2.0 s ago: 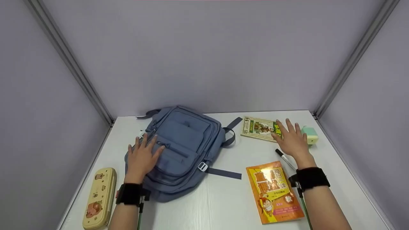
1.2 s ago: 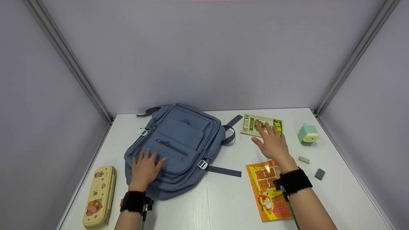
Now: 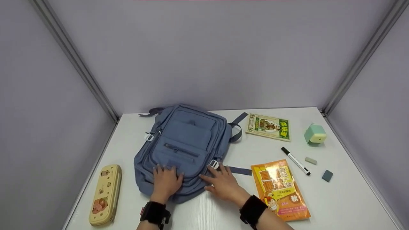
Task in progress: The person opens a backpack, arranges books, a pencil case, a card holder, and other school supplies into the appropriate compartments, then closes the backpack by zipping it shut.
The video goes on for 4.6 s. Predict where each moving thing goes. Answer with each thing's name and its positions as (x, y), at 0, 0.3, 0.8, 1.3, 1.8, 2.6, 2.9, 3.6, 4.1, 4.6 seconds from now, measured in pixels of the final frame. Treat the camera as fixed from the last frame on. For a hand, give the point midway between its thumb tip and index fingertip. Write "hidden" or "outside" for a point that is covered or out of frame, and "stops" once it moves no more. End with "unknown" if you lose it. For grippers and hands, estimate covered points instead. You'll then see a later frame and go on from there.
blue backpack: (185, 151) (187, 153) (195, 156) (201, 156) (201, 156) (205, 155) (204, 154) stops
left hand: (177, 171) (183, 173) (202, 179) (202, 179) (182, 172) (179, 175) (160, 166) (161, 161) (163, 164) (165, 173)
right hand: (202, 182) (209, 182) (229, 177) (235, 175) (231, 179) (228, 167) (227, 165) (226, 163) (209, 176) (208, 173)

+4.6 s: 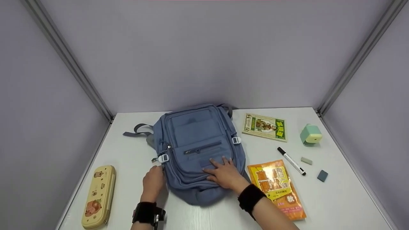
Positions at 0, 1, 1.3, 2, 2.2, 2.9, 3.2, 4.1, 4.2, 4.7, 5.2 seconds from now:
left hand: (160, 173) (168, 195) (175, 200) (183, 195) (183, 192) (185, 183) (184, 186) (184, 186) (185, 186) (210, 183) (209, 177)

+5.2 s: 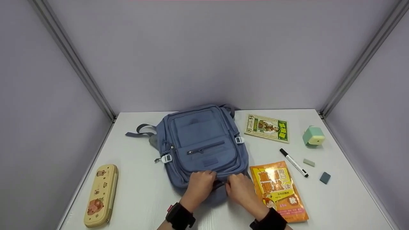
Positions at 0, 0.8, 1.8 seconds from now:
left hand: (211, 177) (206, 169) (202, 167)
right hand: (228, 186) (249, 170) (246, 150)

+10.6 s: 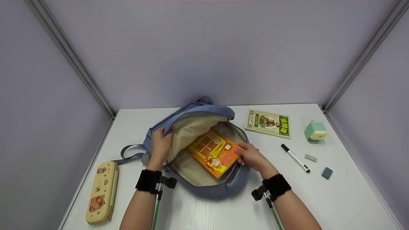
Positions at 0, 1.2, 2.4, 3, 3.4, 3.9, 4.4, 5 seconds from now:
orange book: (213, 153) (200, 147) stops
green and cream illustrated book: (268, 123) (268, 123) (268, 123) (268, 122) (267, 122) (267, 124) (257, 128) (265, 133)
right hand: (232, 149) (244, 141) (256, 141) (258, 140) (262, 135) (260, 137) (258, 143) (272, 142)

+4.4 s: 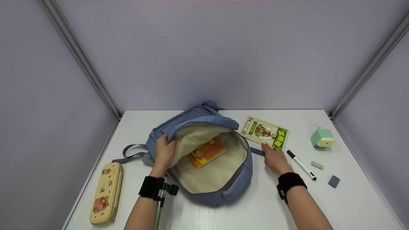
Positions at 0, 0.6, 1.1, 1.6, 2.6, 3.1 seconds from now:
green and cream illustrated book: (264, 134) (271, 139) (269, 138) (267, 149) (271, 155) (274, 154)
right hand: (264, 149) (277, 148) (264, 152) (274, 162) (286, 172) (292, 162)

